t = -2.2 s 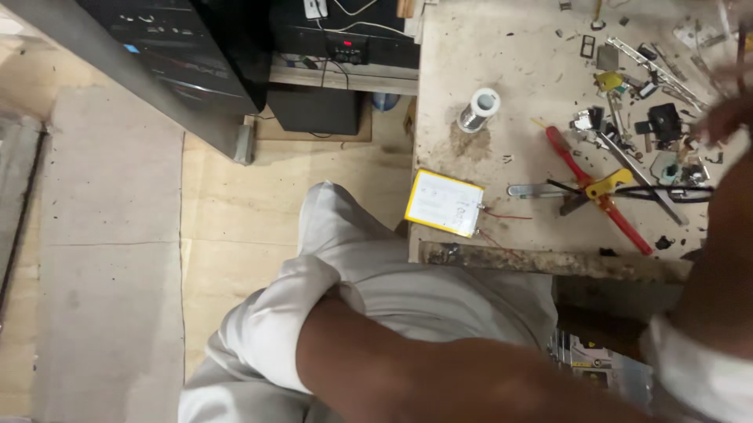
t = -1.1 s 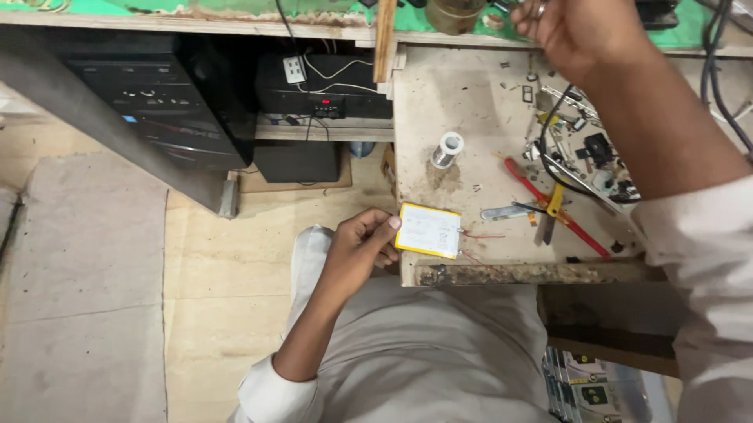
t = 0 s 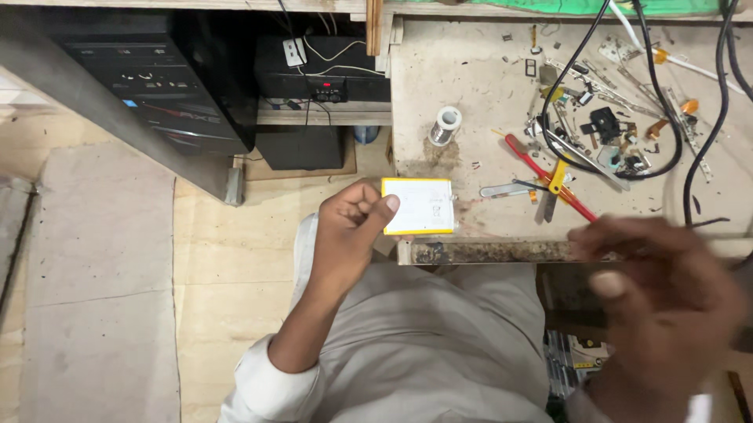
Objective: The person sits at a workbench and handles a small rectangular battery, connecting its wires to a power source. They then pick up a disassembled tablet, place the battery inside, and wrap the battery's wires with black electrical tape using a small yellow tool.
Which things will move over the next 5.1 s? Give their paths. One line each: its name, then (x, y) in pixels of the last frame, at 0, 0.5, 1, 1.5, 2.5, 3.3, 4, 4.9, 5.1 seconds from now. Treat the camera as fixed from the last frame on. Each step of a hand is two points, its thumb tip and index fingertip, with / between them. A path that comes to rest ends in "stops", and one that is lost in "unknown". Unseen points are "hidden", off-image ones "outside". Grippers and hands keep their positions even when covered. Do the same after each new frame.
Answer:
white battery with yellow edges and red wires: (418, 206) (463, 244) (466, 263) (412, 278) (376, 254) (344, 240) (355, 234) (378, 234) (381, 234)
left hand: (395, 200)/(381, 223) (445, 267)/(421, 283) (460, 244)/(463, 238) (396, 239)/(399, 246) (356, 235)/(365, 238) (335, 242)/(338, 246) (334, 231)/(338, 240) (358, 206)/(364, 211) (361, 202)/(366, 209)
right hand: (595, 267)/(613, 238) (492, 267)/(480, 255) (484, 265)/(483, 260) (447, 329)/(450, 322) outside outside outside unknown

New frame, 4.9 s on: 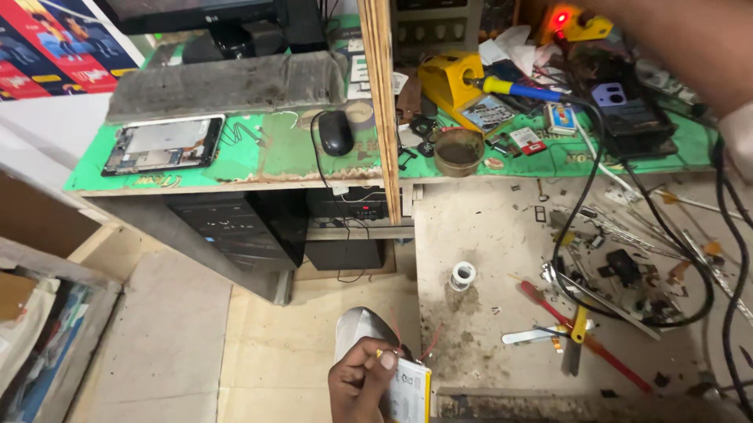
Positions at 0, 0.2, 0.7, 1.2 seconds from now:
white battery with yellow edges and red wires: (407, 390) (407, 392) (451, 348) (469, 277)
left hand: (389, 354)/(396, 357) (391, 353)/(397, 358) (443, 298)/(446, 299) (474, 233)/(476, 237)

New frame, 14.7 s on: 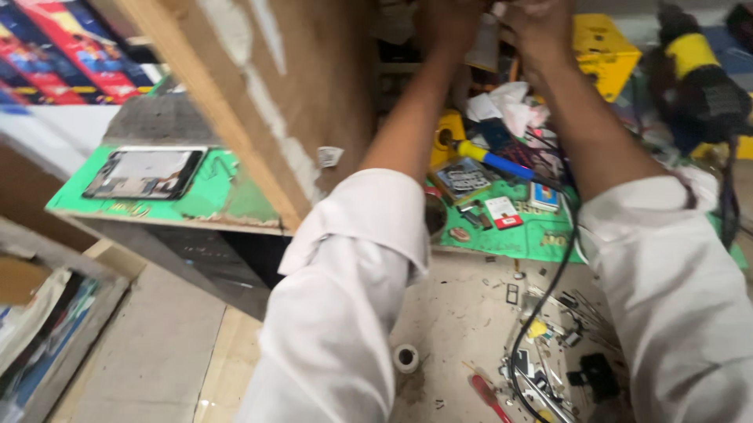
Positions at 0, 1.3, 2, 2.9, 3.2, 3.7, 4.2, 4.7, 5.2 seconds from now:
left hand: outside outside/(474, 2) stops

